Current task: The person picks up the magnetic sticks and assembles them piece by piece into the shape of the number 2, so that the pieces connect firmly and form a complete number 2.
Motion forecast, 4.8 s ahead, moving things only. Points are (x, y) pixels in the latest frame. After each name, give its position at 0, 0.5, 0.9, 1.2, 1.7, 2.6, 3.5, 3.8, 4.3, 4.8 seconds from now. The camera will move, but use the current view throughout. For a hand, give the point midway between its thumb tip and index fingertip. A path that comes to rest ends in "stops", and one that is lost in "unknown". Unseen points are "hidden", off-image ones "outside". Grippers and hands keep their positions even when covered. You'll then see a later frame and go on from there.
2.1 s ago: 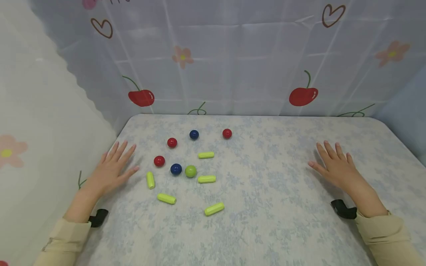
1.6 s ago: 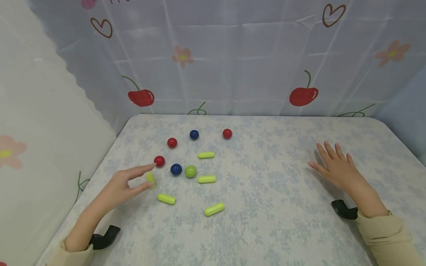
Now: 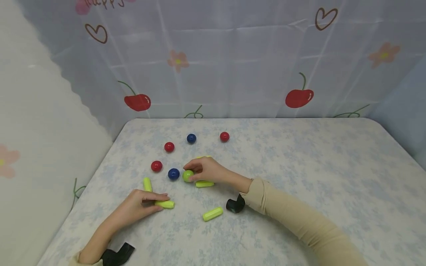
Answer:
lime green magnetic stick: (164, 204) (165, 203) (184, 192) (208, 186) (235, 176) (238, 177) (238, 175) stops
green magnetic ball: (188, 176) (189, 175) (205, 165) (224, 157) (247, 156) (261, 163) (254, 174) stops
left hand: (169, 204) (170, 202) (187, 193) (211, 186) (237, 177) (238, 177) (238, 175) stops
right hand: (188, 174) (190, 173) (205, 164) (225, 156) (249, 154) (262, 160) (255, 172) (254, 173) (249, 174) (245, 176)

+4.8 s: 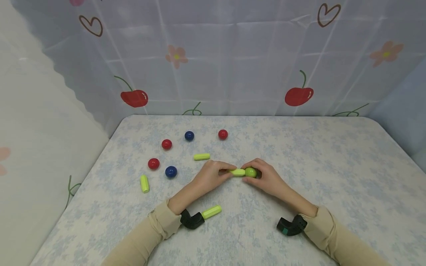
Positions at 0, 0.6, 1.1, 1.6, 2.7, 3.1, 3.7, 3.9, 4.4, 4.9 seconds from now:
blue magnetic ball: (171, 172) (171, 172) (170, 172) (179, 167) (219, 171) (223, 171) stops
left hand: (236, 171) (195, 163) (177, 174) (185, 168) (222, 172) (225, 172) (225, 171) (224, 170) (191, 152) (158, 162)
right hand: (244, 175) (244, 175) (245, 174) (245, 174) (245, 173) (245, 173) (251, 171) stops

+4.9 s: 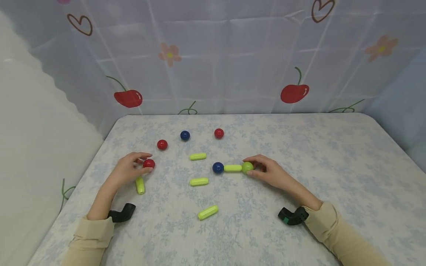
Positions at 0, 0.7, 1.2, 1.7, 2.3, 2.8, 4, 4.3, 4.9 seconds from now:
lime green magnetic stick: (140, 185) (139, 188) (134, 194) (151, 187) (199, 176) (229, 181) (247, 180) stops
left hand: (153, 163) (143, 171) (142, 185) (158, 177) (204, 167) (233, 174) (252, 177) (253, 177) (240, 178)

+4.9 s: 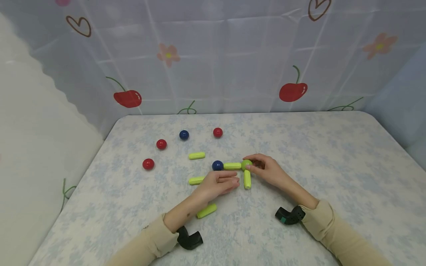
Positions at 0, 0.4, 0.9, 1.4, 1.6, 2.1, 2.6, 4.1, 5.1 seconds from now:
red magnetic ball: (148, 164) (148, 164) (148, 164) (148, 163) (148, 164) (148, 164) (159, 160) (244, 197) (260, 188)
left hand: (238, 177) (180, 156) (151, 158) (158, 161) (157, 163) (155, 163) (165, 160) (246, 193) (247, 189)

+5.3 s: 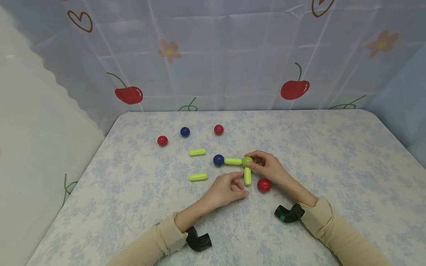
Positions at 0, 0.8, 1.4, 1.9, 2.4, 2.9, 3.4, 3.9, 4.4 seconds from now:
lime green magnetic stick: (248, 177) (249, 170) (252, 167) (251, 164) stops
red magnetic ball: (264, 185) (264, 185) (255, 182) stops
lime green magnetic stick: (198, 177) (198, 177) (198, 177) (198, 177) (198, 177) (198, 177) (198, 177) (214, 177) (236, 180)
left hand: (248, 183) (247, 177) (245, 180) (209, 172) (167, 141) (170, 148) (201, 178) (218, 179) (240, 181)
right hand: (247, 160) (248, 154) stops

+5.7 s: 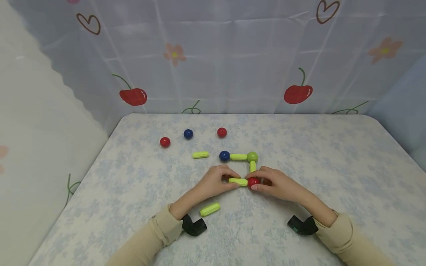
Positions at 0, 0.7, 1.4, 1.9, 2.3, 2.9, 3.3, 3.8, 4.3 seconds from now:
red magnetic ball: (165, 142) (165, 142) (165, 142) (170, 146) (197, 157) (218, 172) (223, 176) stops
left hand: (241, 182) (183, 138) (169, 141) (173, 146) (199, 158) (221, 174) (226, 176) (226, 176) (221, 165)
right hand: (251, 183) (251, 181) (251, 179) (251, 179) (252, 178) (252, 177) (251, 177) (246, 174) (242, 177)

